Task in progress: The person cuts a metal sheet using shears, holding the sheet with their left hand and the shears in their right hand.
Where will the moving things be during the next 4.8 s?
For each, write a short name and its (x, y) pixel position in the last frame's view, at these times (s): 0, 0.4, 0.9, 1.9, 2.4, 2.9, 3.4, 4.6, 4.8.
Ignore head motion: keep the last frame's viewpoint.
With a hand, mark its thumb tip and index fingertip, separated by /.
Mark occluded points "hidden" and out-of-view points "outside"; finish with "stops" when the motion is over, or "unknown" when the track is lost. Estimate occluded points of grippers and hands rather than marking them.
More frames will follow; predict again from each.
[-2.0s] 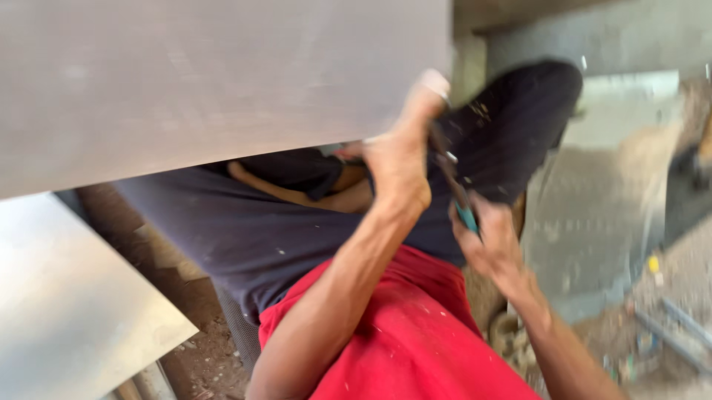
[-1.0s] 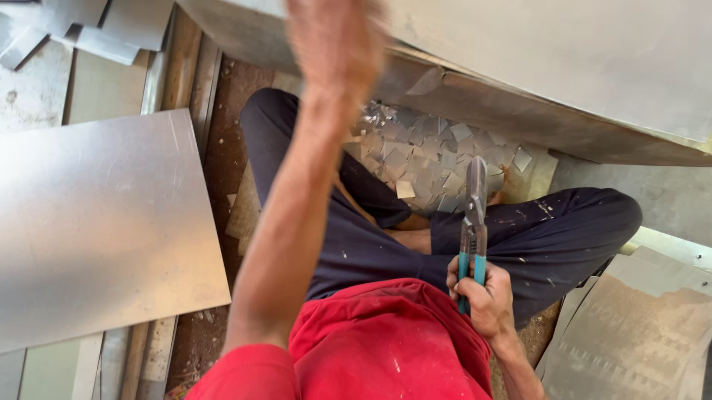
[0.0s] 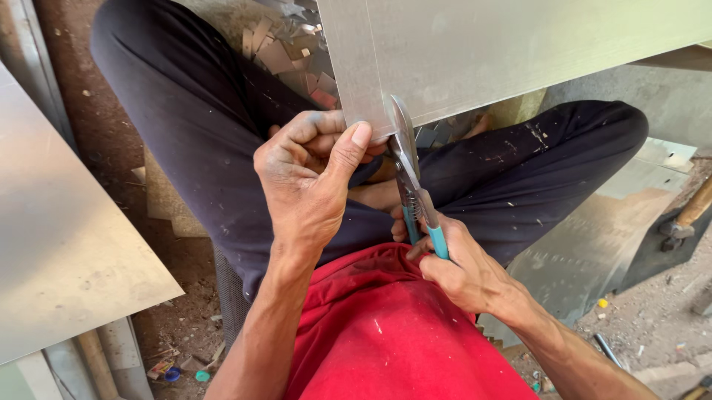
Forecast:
teal-handled metal shears: (414, 187) (418, 188) (487, 225) (475, 216) (472, 223) (439, 215) (448, 211) (494, 201) (488, 199)
scratched grey metal sheet: (489, 50) (487, 59) (373, 37) (401, 62) (377, 72) (522, 85) (523, 96) (367, 70) (364, 72)
left hand: (372, 107)/(370, 104) (361, 122)/(357, 130) (441, 129)/(425, 167) (520, 148)/(492, 133) (400, 154)/(389, 145) (410, 159)/(402, 148) (416, 165)/(411, 154) (511, 137)/(502, 129) (508, 139)/(499, 131)
right hand: (430, 263)/(398, 223) (429, 251)/(423, 246) (474, 288)/(451, 242) (476, 264)/(473, 259) (472, 272)/(464, 267) (455, 297)/(423, 260) (459, 283)/(436, 259) (472, 264)/(458, 223) (470, 261)/(456, 237)

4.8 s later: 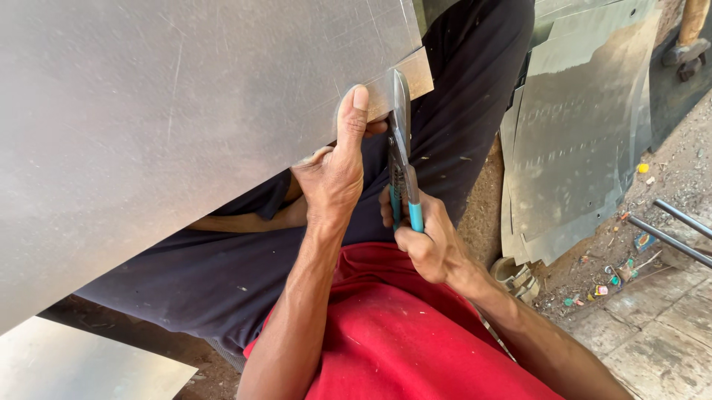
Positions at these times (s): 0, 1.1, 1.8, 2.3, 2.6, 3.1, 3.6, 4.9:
teal-handled metal shears: (403, 158) (422, 162) (275, 205) (286, 199) (321, 191) (409, 162) (402, 157) (401, 177)
scratched grey metal sheet: (178, 111) (123, 130) (180, 91) (177, 101) (203, 99) (172, 105) (165, 118) (217, 102)
left hand: (363, 99)/(361, 90) (35, 283)/(27, 269) (161, 205)/(156, 203) (156, 208)/(159, 213) (109, 146)/(170, 163) (363, 106)/(359, 97) (359, 109)/(356, 102) (133, 227)/(121, 213)
right hand: (405, 233)/(389, 210) (429, 219)/(418, 217) (324, 288)/(292, 251) (325, 257)/(326, 252) (370, 251)/(351, 238) (421, 239)/(395, 199) (417, 236)/(391, 194) (420, 237)/(407, 231)

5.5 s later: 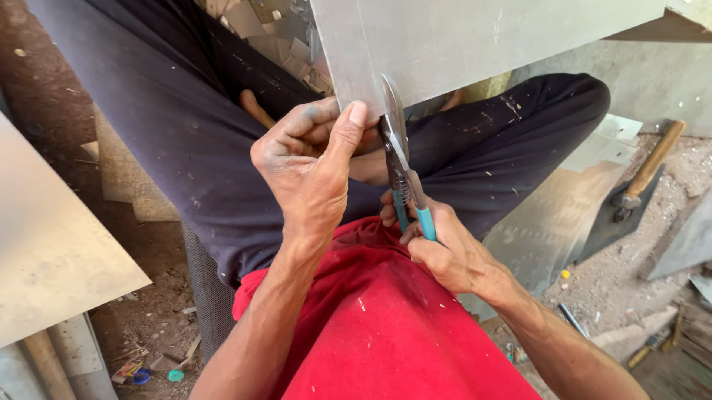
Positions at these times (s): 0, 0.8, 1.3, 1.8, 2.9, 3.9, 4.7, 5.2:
teal-handled metal shears: (402, 163) (440, 176) (458, 144) (463, 134) (363, 128) (394, 160) (369, 133) (407, 159)
scratched grey metal sheet: (462, 42) (412, 18) outside outside hidden hidden hidden hidden
left hand: (354, 109)/(351, 97) (391, 41)/(390, 93) (484, 68)/(477, 62) (478, 71)/(469, 64) outside (287, 32)/(280, 17) (288, 61)/(291, 55) outside/(318, 55)
right hand: (417, 246)/(385, 207) (455, 239)/(427, 207) (436, 218)/(420, 172) (440, 197)/(441, 190) (383, 209)/(362, 199) (413, 233)/(389, 210) (387, 205)/(374, 192) (431, 226)/(403, 198)

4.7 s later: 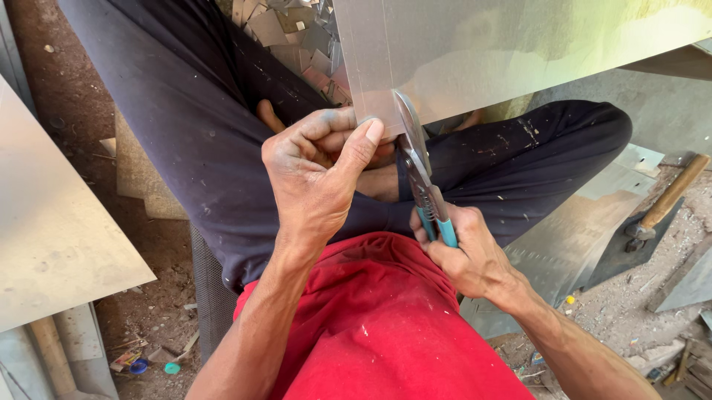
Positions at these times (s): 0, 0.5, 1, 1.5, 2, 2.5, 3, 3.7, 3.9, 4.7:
teal-handled metal shears: (422, 176) (451, 200) (477, 179) (463, 191) (449, 207) (408, 169) (403, 167) (484, 181) (487, 177) (495, 192)
stain-patterned metal sheet: (495, 50) (400, 41) (349, 46) (356, 42) (477, 51) (487, 51) (490, 57) (391, 28) (385, 31) outside
left hand: (373, 124)/(372, 116) (384, 73)/(395, 116) (488, 116)/(479, 108) (462, 109)/(446, 96) (321, 109)/(321, 104) (364, 115)/(363, 107) (341, 13)/(334, 67) (510, 111)/(500, 100) (506, 114)/(496, 103) (504, 133)/(490, 111)
right hand: (434, 244)/(421, 230) (471, 265)/(444, 234) (461, 253)/(442, 207) (471, 243)/(466, 230) (454, 270)/(437, 251) (418, 254)/(391, 210) (416, 234)/(411, 227) (464, 248)/(445, 203) (466, 245)/(448, 205) (476, 244)/(462, 232)

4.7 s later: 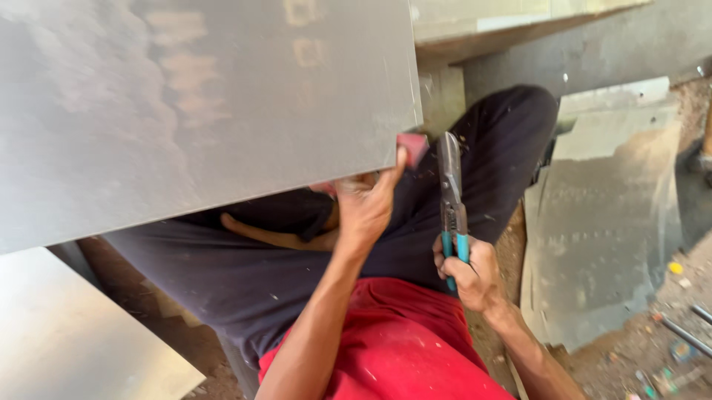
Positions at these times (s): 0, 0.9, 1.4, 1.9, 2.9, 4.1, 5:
teal-handled metal shears: (453, 209) outside outside (437, 167) (299, 216) (401, 190) (414, 211)
stain-patterned metal sheet: (200, 106) (191, 65) (197, 66) (235, 97) (126, 167) (247, 116) (203, 149)
left hand: (407, 164)/(396, 148) (335, 192)/(319, 181) (340, 182)/(333, 171) (109, 228)/(130, 214) (201, 206)/(207, 205) (366, 143)/(365, 133) (158, 211)/(170, 192)
right hand: (450, 263)/(438, 255) (489, 12)/(495, 40) (478, 51)/(487, 71) (431, 233)/(416, 231) (325, 273)/(323, 265) (402, 259)/(390, 233) (422, 256)/(421, 253)

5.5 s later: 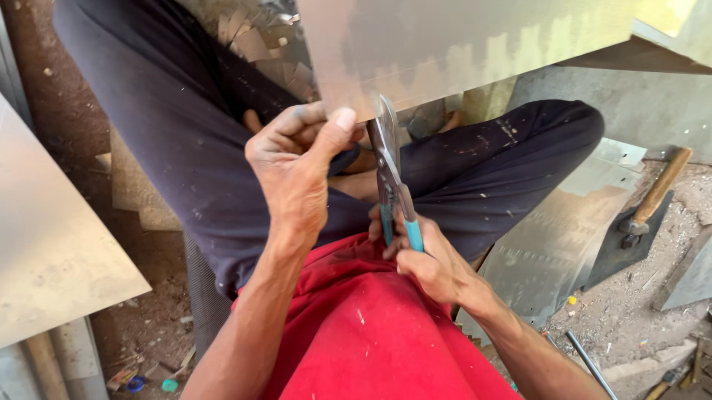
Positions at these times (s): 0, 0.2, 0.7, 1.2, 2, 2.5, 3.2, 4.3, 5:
teal-handled metal shears: (392, 178) (386, 168) (382, 166) (474, 201) (464, 189) (477, 186) (408, 156) (388, 146) (382, 140)
stain-patterned metal sheet: (456, 47) (437, 36) (440, 49) (461, 28) (464, 10) outside outside hidden hidden
yellowish shiny metal sheet: hidden hidden hidden hidden hidden outside outside outside (477, 8)
left hand: (344, 117)/(340, 104) (343, 115)/(341, 104) (318, 38)/(310, 91) (479, 113)/(470, 113) (467, 123)/(456, 114) (470, 155)/(457, 130) outside (331, 82)/(335, 73) outside/(303, 33)
right hand: (405, 260)/(375, 220) (397, 249)/(370, 201) (397, 230)/(390, 223) (458, 262)/(440, 221) (466, 237)/(460, 226) (461, 241)/(447, 230) (416, 224)/(399, 215) (400, 228)/(373, 191) (395, 203)/(388, 200)

